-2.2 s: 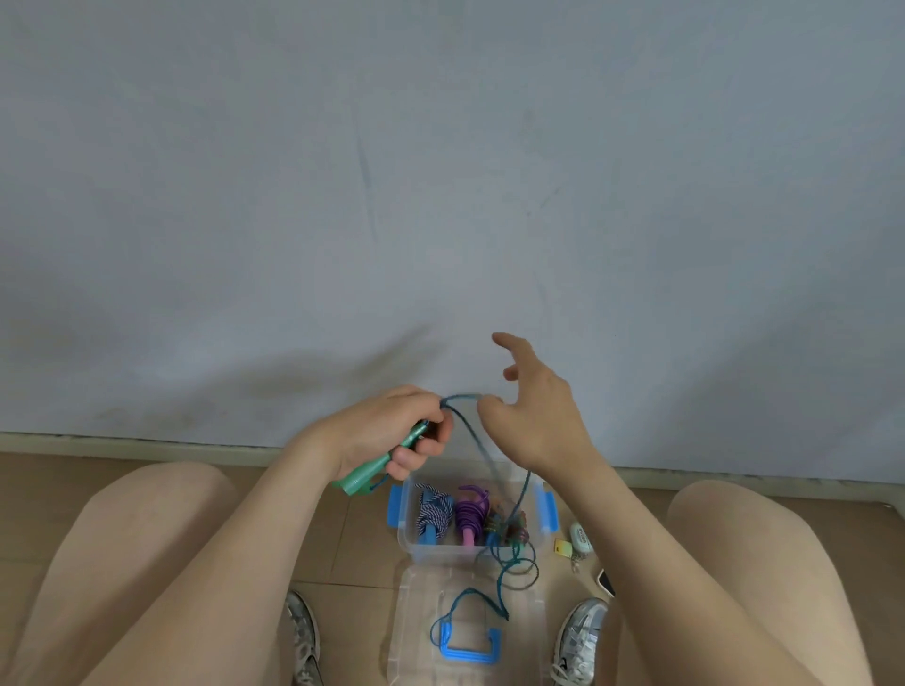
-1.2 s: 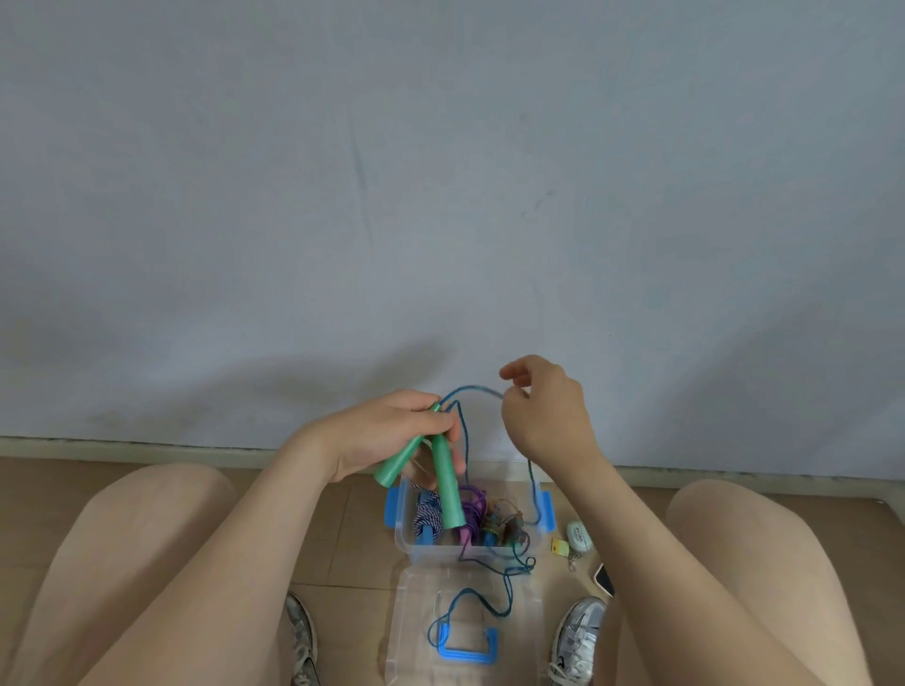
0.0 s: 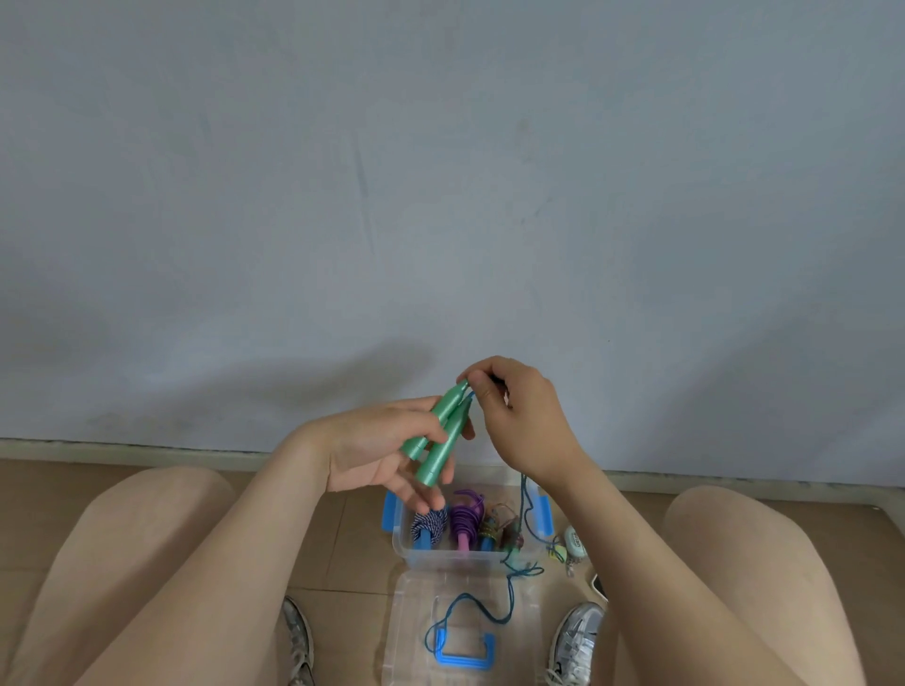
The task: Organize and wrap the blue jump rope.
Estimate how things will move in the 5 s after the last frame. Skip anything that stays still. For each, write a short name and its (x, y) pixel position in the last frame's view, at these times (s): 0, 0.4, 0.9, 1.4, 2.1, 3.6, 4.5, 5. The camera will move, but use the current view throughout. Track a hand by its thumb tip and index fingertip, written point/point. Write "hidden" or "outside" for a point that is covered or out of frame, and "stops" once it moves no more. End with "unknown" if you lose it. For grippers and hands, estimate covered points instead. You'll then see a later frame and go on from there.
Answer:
blue jump rope with green handles: (443, 429) (441, 416) (447, 390) (452, 458) (434, 369) (448, 411) (433, 403) (475, 426)
left hand: (444, 441)/(469, 440) (458, 425)/(469, 439) (452, 406)/(450, 420) (440, 470)/(446, 474) (444, 377)/(447, 371) (443, 424)/(446, 429) (424, 414)/(415, 417) (476, 448)/(467, 452)
right hand: (481, 371)/(465, 388) (477, 367)/(458, 380) (477, 402)/(474, 417) (447, 460)/(488, 450) (470, 409)/(494, 444) (452, 429)/(475, 442) (441, 443)/(451, 478) (494, 385)/(501, 424)

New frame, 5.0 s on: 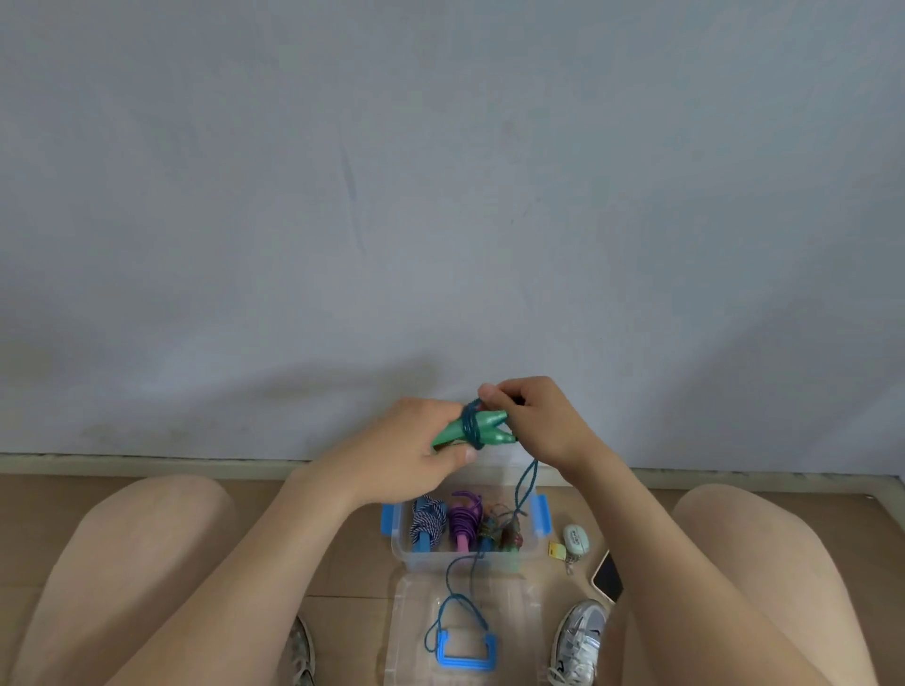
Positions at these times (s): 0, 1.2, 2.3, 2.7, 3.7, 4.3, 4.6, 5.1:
blue jump rope with green handles: (470, 427) (455, 380) (464, 381) (436, 403) (430, 370) (468, 410) (413, 366) (460, 429)
left hand: (471, 448)/(463, 453) (443, 387)/(450, 392) (439, 371)/(443, 389) (430, 386)/(409, 390) (407, 349)/(405, 370) (460, 365)/(448, 403) (409, 343)/(387, 361) (455, 401)/(453, 413)
right hand: (488, 386)/(496, 424) (471, 403)/(458, 430) (472, 396)/(470, 425) (443, 435)/(453, 452) (442, 411)/(445, 448) (465, 392)/(483, 420) (447, 408)/(454, 454) (468, 376)/(476, 416)

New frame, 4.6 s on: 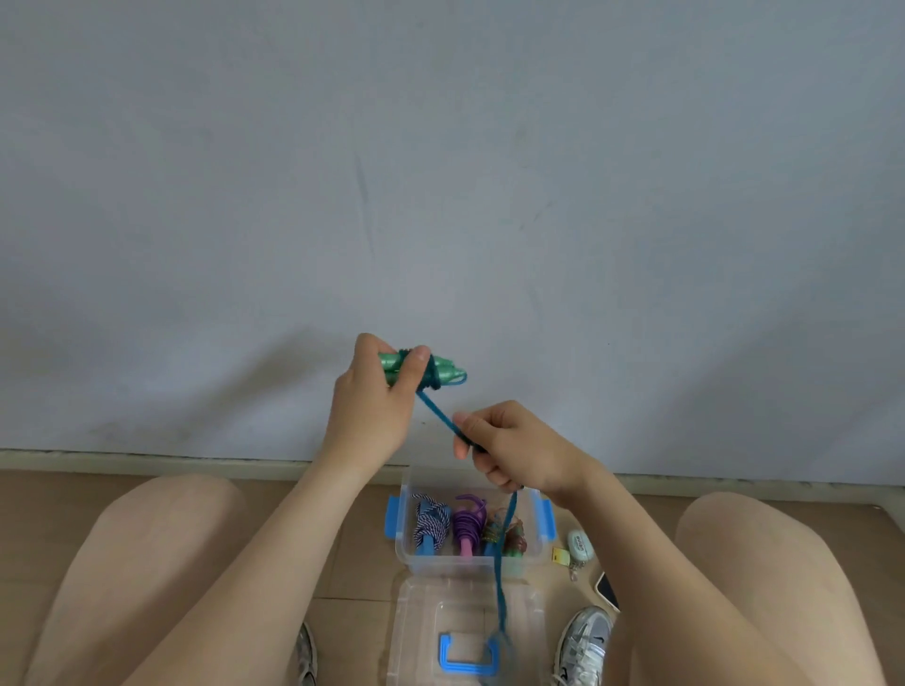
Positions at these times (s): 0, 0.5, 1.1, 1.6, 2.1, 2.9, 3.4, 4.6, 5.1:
blue jump rope with green handles: (423, 369) (469, 433) (406, 382) (380, 379) (353, 365) (361, 363) (377, 367) (454, 430) (457, 374)
left hand: (420, 346)/(397, 364) (464, 405)/(462, 417) (416, 355)/(412, 367) (386, 353)/(383, 365) (348, 339)/(362, 349) (345, 342)/(345, 359) (364, 341)/(368, 355) (437, 376)/(435, 403) (471, 377)/(456, 377)
right hand: (457, 412)/(462, 458) (478, 380)/(485, 421) (471, 394)/(460, 401) (537, 359)/(525, 368) (478, 421)/(480, 425) (521, 392)/(515, 425) (516, 465)/(490, 455) (461, 400)/(464, 410) (485, 393)/(474, 404)

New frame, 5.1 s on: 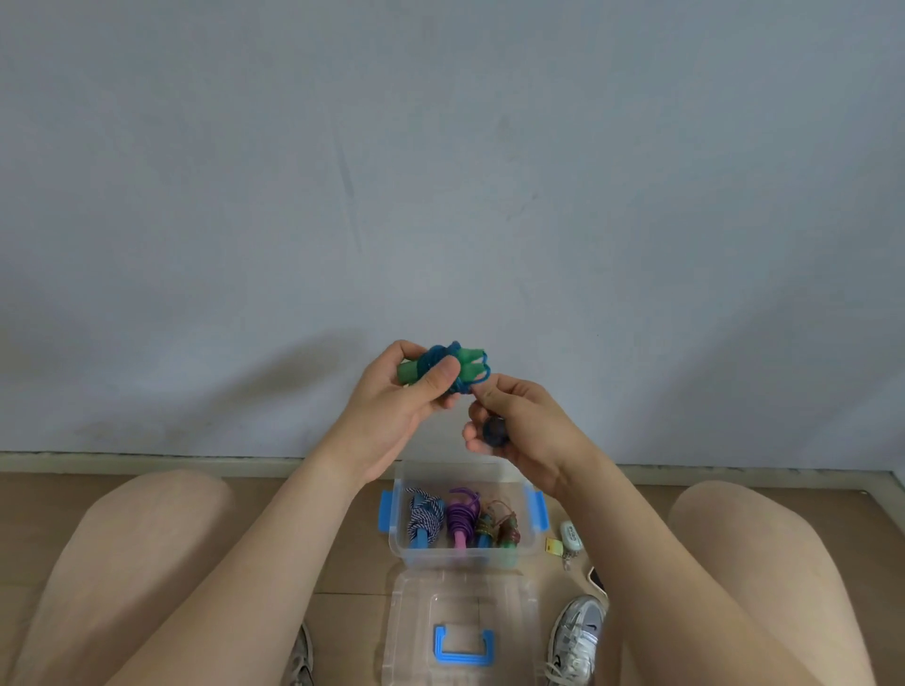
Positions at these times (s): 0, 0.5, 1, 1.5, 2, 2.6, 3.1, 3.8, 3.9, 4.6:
blue jump rope with green handles: (444, 366) (439, 390) (402, 375) (399, 377) (400, 380) (460, 432) (462, 439) (446, 404) (447, 402) (452, 395)
left hand: (457, 370)/(443, 369) (468, 398)/(472, 387) (410, 346)/(422, 353) (383, 340)/(410, 359) (389, 355)/(401, 361) (475, 446)/(446, 460) (482, 407)/(473, 435) (435, 372)/(446, 374) (439, 367)/(453, 365) (449, 365)/(458, 372)
right hand: (472, 385)/(461, 396) (473, 397)/(468, 417) (475, 372)/(474, 381) (486, 391)/(475, 401) (477, 403)/(469, 418) (471, 396)/(461, 400) (471, 375)/(478, 407) (478, 393)/(459, 390) (479, 392)/(459, 383) (481, 372)/(471, 363)

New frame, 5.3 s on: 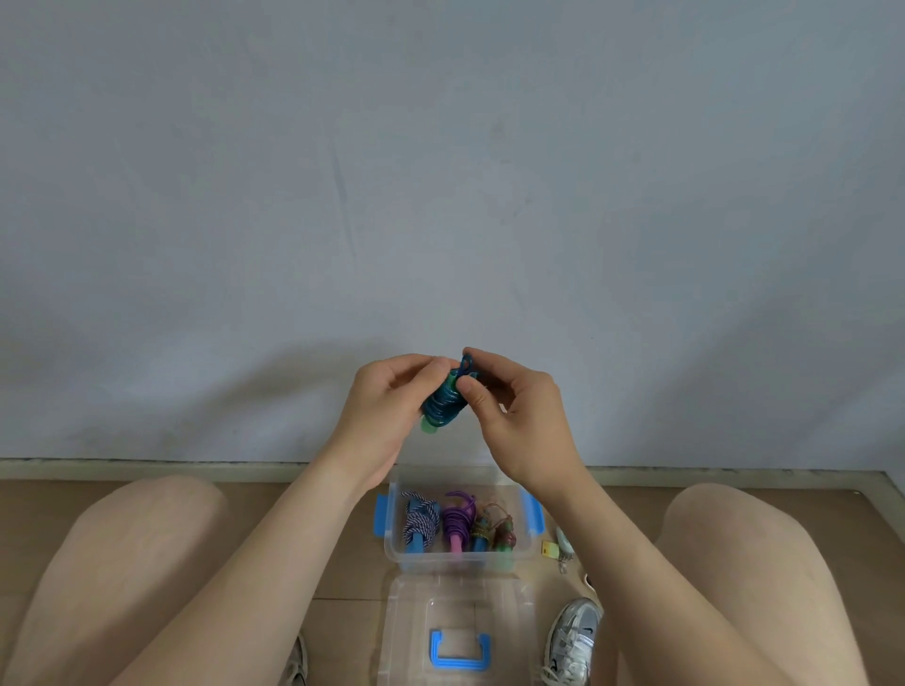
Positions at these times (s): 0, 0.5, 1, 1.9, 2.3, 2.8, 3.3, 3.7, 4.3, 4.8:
blue jump rope with green handles: (445, 399) (440, 411) (444, 420) (451, 426) (457, 427) (456, 434) (455, 430) (457, 429) (449, 433) (449, 440)
left hand: (439, 363)/(455, 365) (444, 371)/(456, 372) (439, 373)/(444, 383) (432, 395)/(443, 401) (436, 386)/(456, 391) (445, 393)/(461, 397) (446, 394)/(462, 394) (456, 401)/(467, 396) (457, 382)/(464, 399) (455, 378)/(471, 405)
right hand: (467, 379)/(470, 347) (465, 386)/(446, 355) (462, 394)/(455, 371) (461, 398)/(444, 396) (464, 395)/(464, 381) (458, 394)/(455, 378) (465, 394)/(458, 394) (475, 396)/(474, 400) (455, 400)/(464, 398) (463, 390)/(471, 396)

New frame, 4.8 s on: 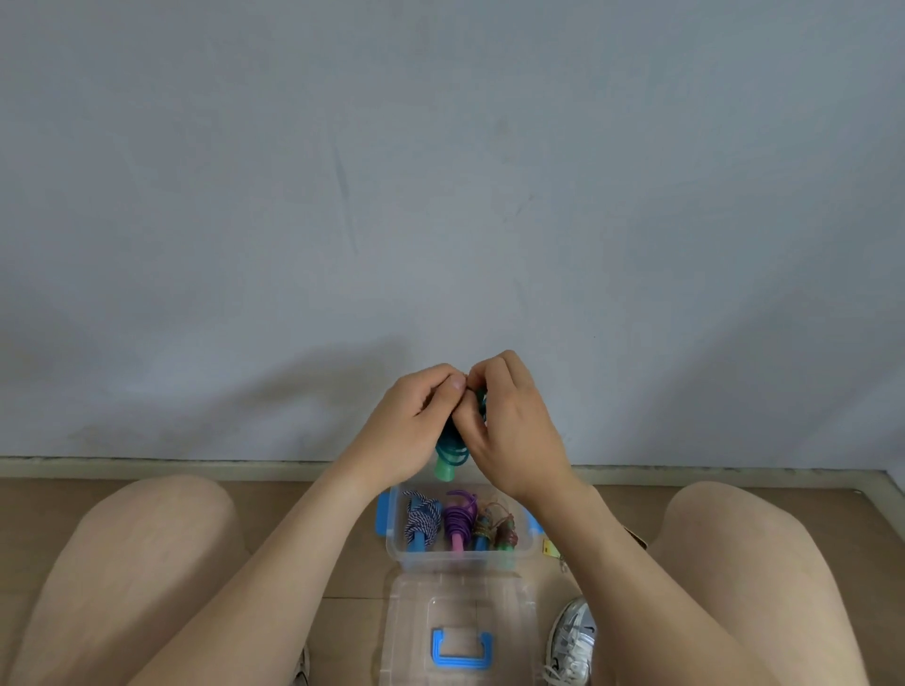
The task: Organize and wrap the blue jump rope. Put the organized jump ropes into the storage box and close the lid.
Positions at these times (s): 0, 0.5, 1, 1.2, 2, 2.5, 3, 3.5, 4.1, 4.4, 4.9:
blue jump rope with green handles: (452, 440) (457, 408) (448, 417) (450, 409) (453, 410) (470, 407) (449, 398) (478, 469) (465, 512) stops
left hand: (459, 378)/(475, 404) (459, 375)/(462, 397) (437, 380)/(450, 382) (440, 372)/(452, 375) (475, 380)/(466, 386) (490, 374)/(486, 383) (430, 370)/(438, 411) (434, 457)/(435, 437) (397, 556)/(401, 550) (392, 568)/(396, 572) (396, 572)/(401, 575)
right hand: (467, 390)/(474, 396) (488, 387)/(492, 411) (456, 384)/(453, 392) (465, 387)/(456, 380) (480, 382)/(469, 394) (502, 376)/(489, 389) (480, 388)/(463, 375) (479, 478)/(484, 487) (466, 597)/(461, 599) (450, 667)/(453, 643) outside/(454, 653)

